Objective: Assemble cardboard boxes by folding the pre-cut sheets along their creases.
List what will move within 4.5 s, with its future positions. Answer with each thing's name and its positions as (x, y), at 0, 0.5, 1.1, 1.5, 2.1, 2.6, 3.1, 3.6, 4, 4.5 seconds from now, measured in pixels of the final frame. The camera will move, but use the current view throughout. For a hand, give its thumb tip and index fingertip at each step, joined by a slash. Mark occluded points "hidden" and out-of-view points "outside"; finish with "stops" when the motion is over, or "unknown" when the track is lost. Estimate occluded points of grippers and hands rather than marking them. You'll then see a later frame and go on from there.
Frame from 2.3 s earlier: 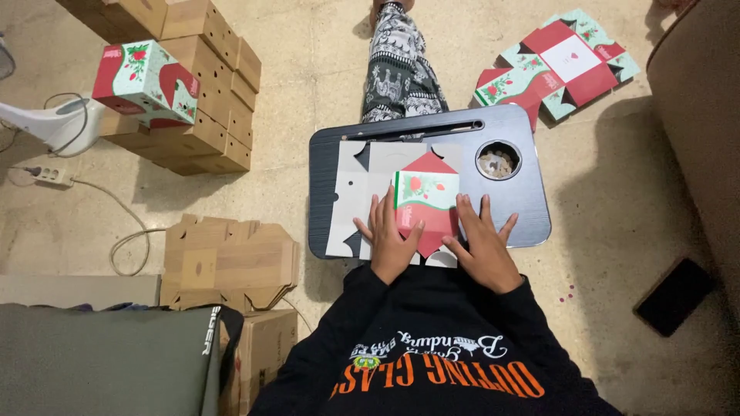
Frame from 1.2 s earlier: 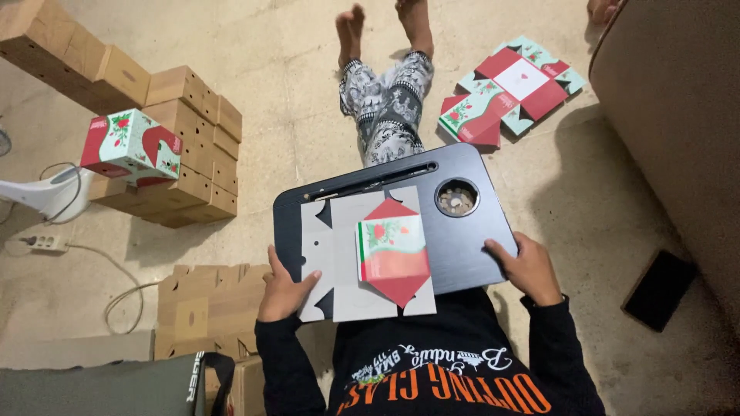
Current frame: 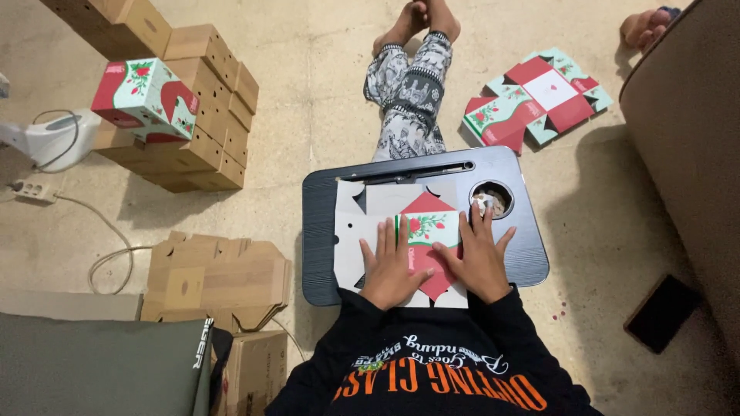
red and mint floral box sheet: (400, 243) (398, 243) (394, 246) (391, 247) (388, 247) (386, 242) (375, 246) stops
left hand: (435, 271)/(403, 215) (397, 311)/(391, 261) (361, 246)/(368, 232) (373, 241)/(381, 239) (360, 247)/(352, 238) (420, 278)/(417, 238) (423, 283)/(406, 238) (425, 287)/(409, 241) stops
right hand: (432, 242)/(461, 214) (443, 241)/(454, 222) (456, 241)/(445, 225) (432, 253)/(428, 222) (408, 267)/(412, 229) (414, 270)/(413, 237) (425, 286)/(411, 265) (418, 240)/(410, 220) (425, 271)/(414, 249) (422, 255)/(412, 231)

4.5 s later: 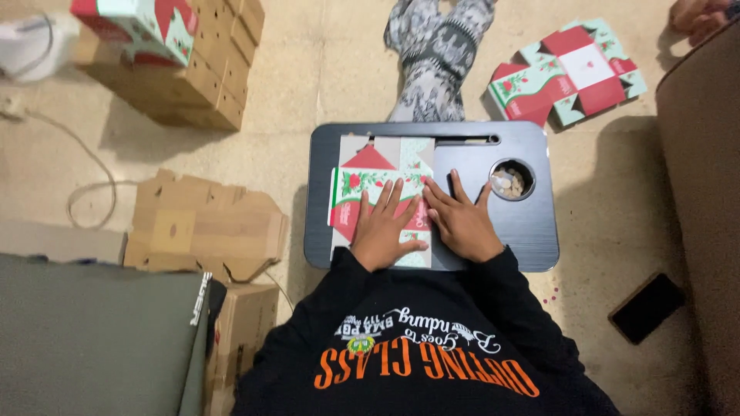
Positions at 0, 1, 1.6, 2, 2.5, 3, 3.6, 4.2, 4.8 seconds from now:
red and mint floral box sheet: (383, 201) (411, 186) (404, 191) (408, 192) (425, 192) (423, 196) (406, 200) (397, 198) (387, 192)
left hand: (427, 247)/(418, 198) (366, 202)/(361, 161) (389, 220)/(362, 162) (390, 222)/(372, 156) (359, 174)/(372, 173) (329, 167)/(315, 145) (422, 251)/(414, 196) (396, 221)/(403, 177) (432, 233)/(424, 192)
right hand: (430, 213)/(423, 187) (407, 267)/(401, 244) (429, 212)/(444, 170) (449, 205)/(474, 163) (462, 208)/(495, 159) (417, 283)/(389, 238) (459, 208)/(497, 170) (421, 233)/(429, 208) (428, 250)/(433, 212)

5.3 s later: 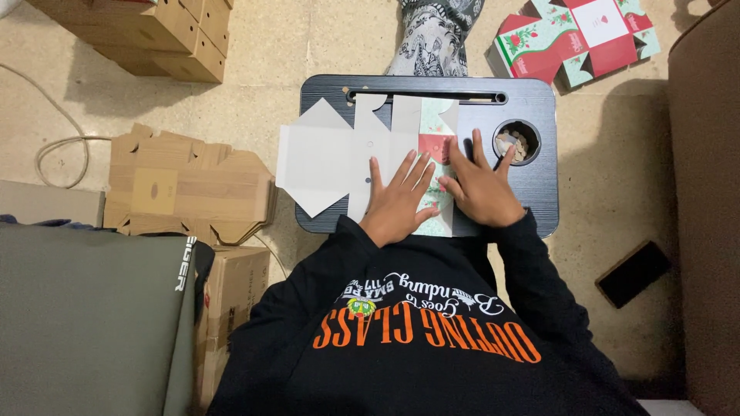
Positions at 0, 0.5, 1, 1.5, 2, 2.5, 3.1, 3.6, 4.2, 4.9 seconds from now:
red and mint floral box sheet: (393, 164) (391, 163) (394, 167) (398, 171) (397, 176) (396, 170) (395, 170) (396, 172) (406, 172) (411, 171)
left hand: (438, 212)/(433, 167) (434, 213)/(432, 168) outside/(455, 408) outside/(483, 401) outside/(541, 405) (426, 267)/(434, 265) (520, 366)/(537, 351) outside outside outside
right hand: (436, 178)/(450, 139) (427, 194)/(450, 150) (412, 197)/(452, 153) (414, 200)/(455, 156) (417, 207)/(458, 160) (418, 201)/(459, 154) (419, 202)/(459, 153) (420, 204)/(459, 156) (423, 201)/(467, 154) (431, 201)/(462, 156)

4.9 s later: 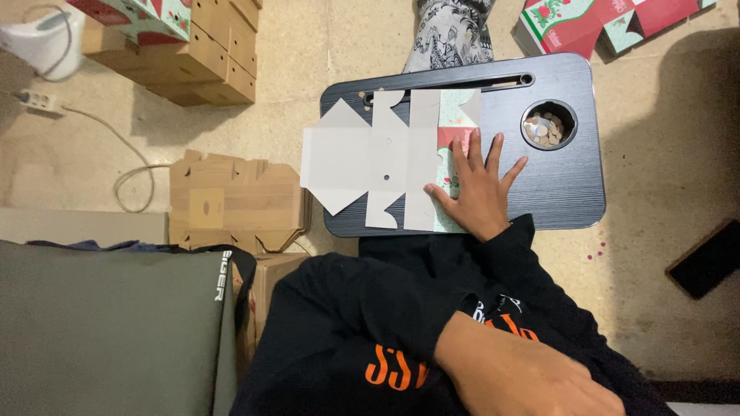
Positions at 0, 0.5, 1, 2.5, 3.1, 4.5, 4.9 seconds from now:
red and mint floral box sheet: (406, 159) (405, 162) (410, 159) (424, 101) (420, 98) (415, 101) (430, 102)
left hand: outside outside/(541, 409) (452, 171)/(426, 139) (417, 196)/(430, 179) (433, 184)/(434, 149) (438, 176)/(431, 154) (428, 188)/(430, 147)
right hand: (428, 187)/(457, 138) (428, 190)/(462, 136) (446, 175)/(471, 129) (423, 196)/(437, 149) (419, 194)/(435, 147) (446, 211)/(448, 179) (469, 211)/(473, 203)

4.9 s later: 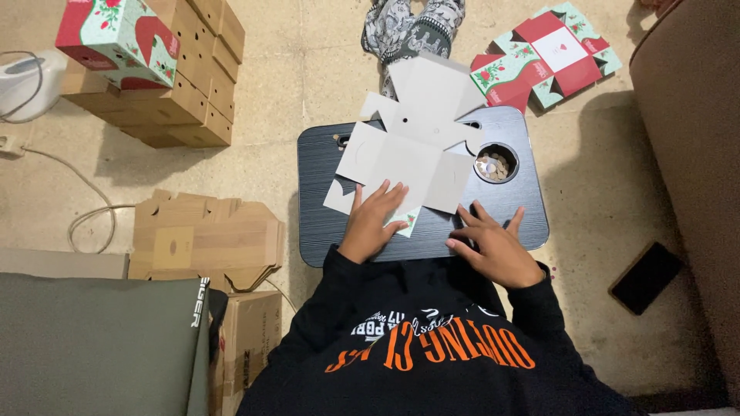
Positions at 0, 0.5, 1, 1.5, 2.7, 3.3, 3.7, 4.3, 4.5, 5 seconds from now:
left hand: (408, 226)/(408, 188) (407, 233)/(405, 177) (402, 239)/(434, 198) (404, 220)/(418, 189) (403, 218)/(413, 192) (400, 221)/(410, 192) (396, 220)/(409, 193) (409, 229)/(422, 192) (416, 226)/(420, 194) (415, 226)/(418, 195)
right hand: (447, 244)/(449, 237) (421, 239)/(421, 202) (415, 237)/(416, 205) (411, 239)/(409, 216) (445, 199)/(436, 180) (406, 250)/(403, 206) (437, 212)/(440, 170) (425, 244)/(422, 195) (453, 228)/(459, 179) (484, 200)/(493, 168)

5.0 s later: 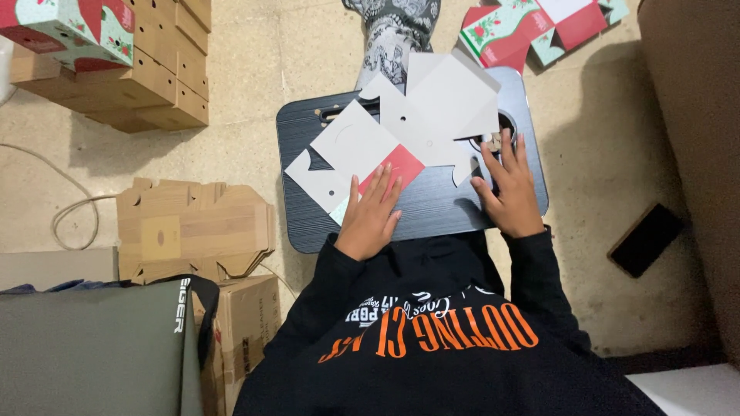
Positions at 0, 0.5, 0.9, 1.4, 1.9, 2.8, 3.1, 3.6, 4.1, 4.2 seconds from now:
red and mint floral box sheet: (391, 142) (393, 144) (393, 147) (383, 152) (371, 161) (370, 171) (370, 169) (367, 168) (361, 171) (361, 170)
left hand: (401, 211)/(402, 178) (401, 212)/(403, 178) (405, 219)/(404, 177) (424, 210)/(419, 161) (420, 209)/(404, 158) (397, 196)/(404, 170) (396, 193)/(404, 169) (389, 191)/(401, 169) (388, 189)/(397, 180) (398, 191)/(396, 181)
right hand: (472, 180)/(481, 145) (465, 179)/(479, 154) (462, 176)/(472, 172) (437, 217)/(450, 167) (453, 188)/(454, 150) (390, 216)/(396, 168) (399, 209)/(409, 163) (428, 243)/(418, 205) (442, 227)/(435, 193) (433, 222)/(427, 185)

